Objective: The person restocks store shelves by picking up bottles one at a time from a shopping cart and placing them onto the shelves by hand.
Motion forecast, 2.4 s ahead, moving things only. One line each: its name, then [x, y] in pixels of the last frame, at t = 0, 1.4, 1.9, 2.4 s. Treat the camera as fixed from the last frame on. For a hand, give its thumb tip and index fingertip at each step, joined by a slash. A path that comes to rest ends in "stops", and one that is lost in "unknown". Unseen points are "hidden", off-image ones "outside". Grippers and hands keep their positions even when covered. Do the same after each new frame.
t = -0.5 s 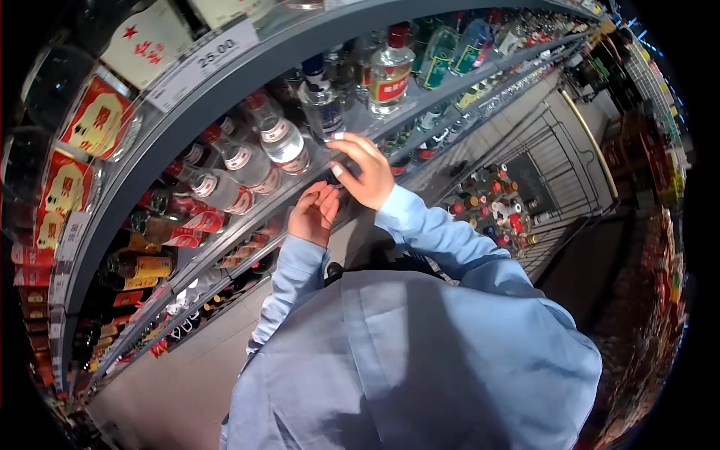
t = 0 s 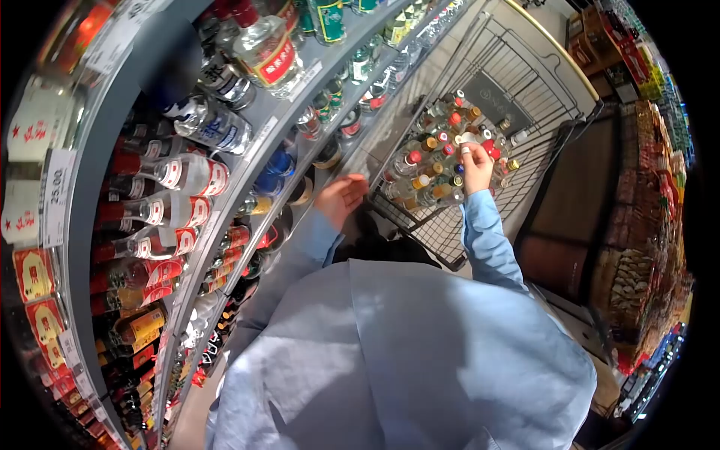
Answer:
clear glass bottle with yellow label and yellow cap: [432, 196] [435, 207] [445, 187] [291, 205]
left hand: [346, 181]/[359, 176] [367, 191]/[373, 188] [380, 186]/[386, 178] [253, 237]/[294, 226]
right hand: [462, 148]/[461, 145] [431, 202]/[436, 200] [492, 144]/[487, 153] [336, 54]/[327, 65]

